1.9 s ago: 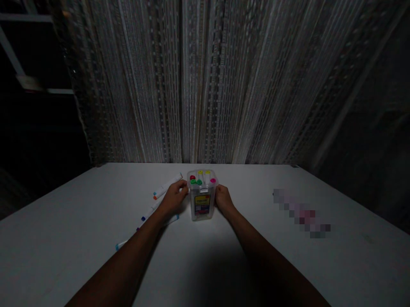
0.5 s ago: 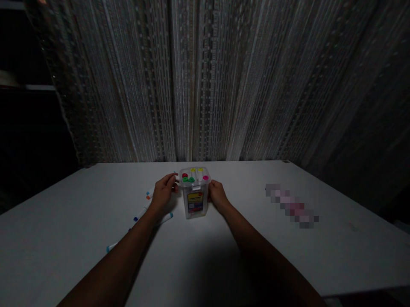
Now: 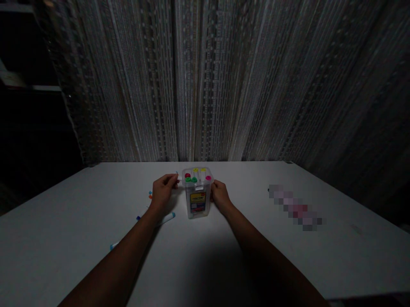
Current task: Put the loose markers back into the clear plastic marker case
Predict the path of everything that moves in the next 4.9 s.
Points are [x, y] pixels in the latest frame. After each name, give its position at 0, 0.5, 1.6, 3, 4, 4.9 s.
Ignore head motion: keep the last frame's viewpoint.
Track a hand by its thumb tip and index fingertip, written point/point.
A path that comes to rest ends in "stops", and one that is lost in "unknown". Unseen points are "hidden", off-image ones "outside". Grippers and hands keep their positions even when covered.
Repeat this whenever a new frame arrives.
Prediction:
left hand: [178, 175]/[178, 177] [179, 175]/[179, 178] [186, 183]/[184, 180] stops

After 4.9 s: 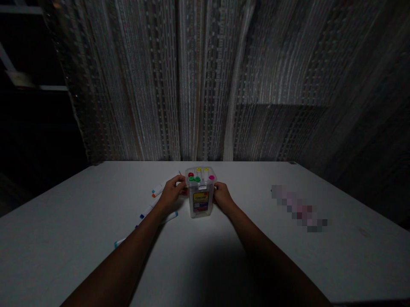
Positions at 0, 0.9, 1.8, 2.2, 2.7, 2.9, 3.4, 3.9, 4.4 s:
left hand: [189, 183]/[187, 183] [184, 176]/[182, 175] [190, 186]/[190, 185] [188, 184]/[188, 183] [191, 188]/[192, 187] stops

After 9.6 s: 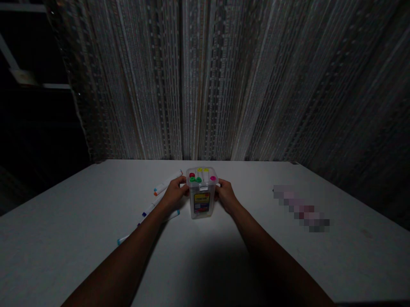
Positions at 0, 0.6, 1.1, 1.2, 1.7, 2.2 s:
left hand: [192, 186]/[192, 184] [187, 176]/[186, 177] [188, 177]/[187, 177] [191, 181]/[191, 180] [192, 185]/[194, 182] [193, 185]/[193, 183]

